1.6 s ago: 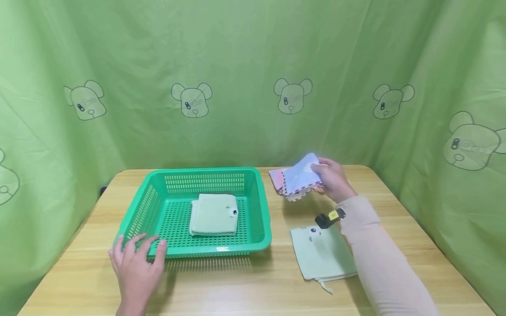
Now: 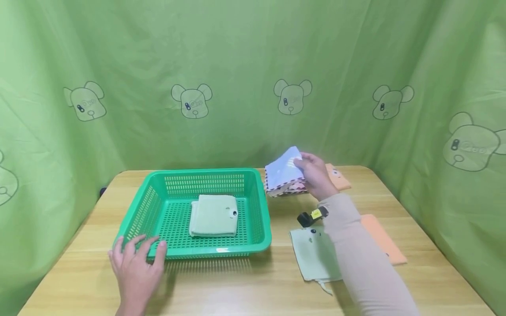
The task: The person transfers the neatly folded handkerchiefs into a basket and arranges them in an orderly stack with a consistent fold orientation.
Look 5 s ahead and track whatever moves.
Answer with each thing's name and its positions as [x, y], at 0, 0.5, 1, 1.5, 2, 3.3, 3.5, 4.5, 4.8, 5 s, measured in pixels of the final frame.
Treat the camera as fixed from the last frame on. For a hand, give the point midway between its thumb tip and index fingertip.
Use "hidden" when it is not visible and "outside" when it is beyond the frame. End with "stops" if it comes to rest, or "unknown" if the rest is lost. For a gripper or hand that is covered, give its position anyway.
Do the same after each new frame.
folded blue handkerchief with checkered trim: [283, 170] [277, 169] [270, 169] [264, 170] [255, 170] [230, 173] [228, 175] [221, 185] [218, 186] [215, 189]
right hand: [308, 157] [302, 156] [296, 155] [289, 157] [281, 158] [257, 163] [254, 165] [244, 173] [240, 176] [239, 178]

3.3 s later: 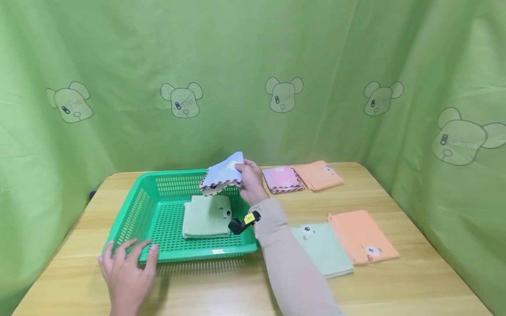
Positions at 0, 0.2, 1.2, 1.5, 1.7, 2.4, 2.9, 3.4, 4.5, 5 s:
folded blue handkerchief with checkered trim: [223, 173] [220, 175] [213, 185] [211, 186] [208, 189] [203, 197] [201, 199] [202, 204] [208, 209] [202, 204]
right hand: [250, 162] [247, 164] [237, 172] [233, 176] [232, 178] [228, 189] [223, 190] [223, 195] [236, 195] [226, 192]

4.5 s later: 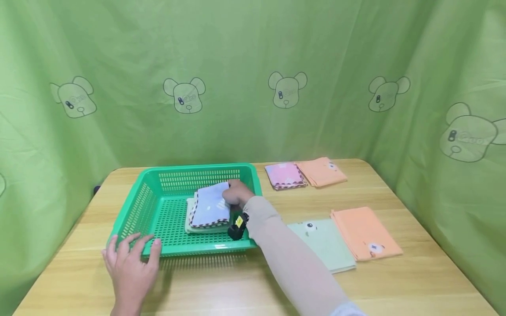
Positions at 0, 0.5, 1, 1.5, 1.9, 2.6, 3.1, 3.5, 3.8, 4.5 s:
folded blue handkerchief with checkered trim: [210, 205] [204, 200] [200, 207] [207, 207] stops
right hand: [238, 192] [229, 188] [225, 192] [236, 198] [240, 195] [238, 197] [237, 193] [235, 193] [234, 192] [235, 184]

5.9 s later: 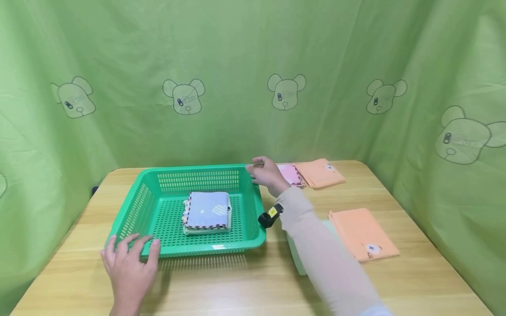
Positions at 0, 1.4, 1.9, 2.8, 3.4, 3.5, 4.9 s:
folded orange handkerchief with bear patch: [320, 173] [320, 173] [320, 171] [320, 183] hidden hidden [319, 185]
right hand: [262, 163] [319, 172] [325, 174] [327, 195] unknown

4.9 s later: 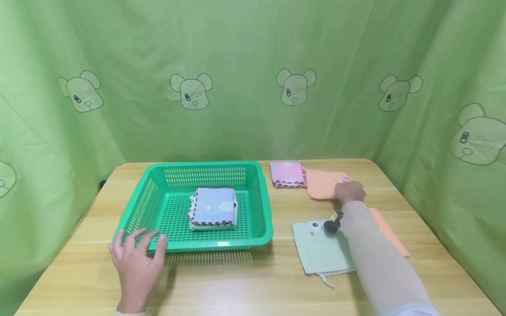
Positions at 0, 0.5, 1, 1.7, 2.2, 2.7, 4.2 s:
folded orange handkerchief with bear patch: [327, 184] [325, 183] [323, 182] [322, 175] [320, 170] [316, 166] [304, 161]

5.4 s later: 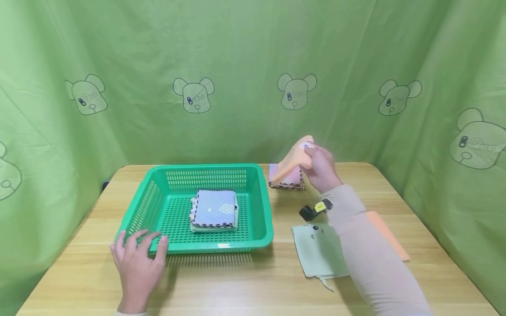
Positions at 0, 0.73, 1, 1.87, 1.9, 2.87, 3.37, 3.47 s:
folded orange handkerchief with bear patch: [294, 158] [287, 158] [283, 158] [272, 157] [272, 157] [265, 154] [257, 157] [257, 157]
right hand: [316, 146] [308, 146] [302, 145] [294, 144] [293, 144] [285, 141] [278, 144] [277, 144]

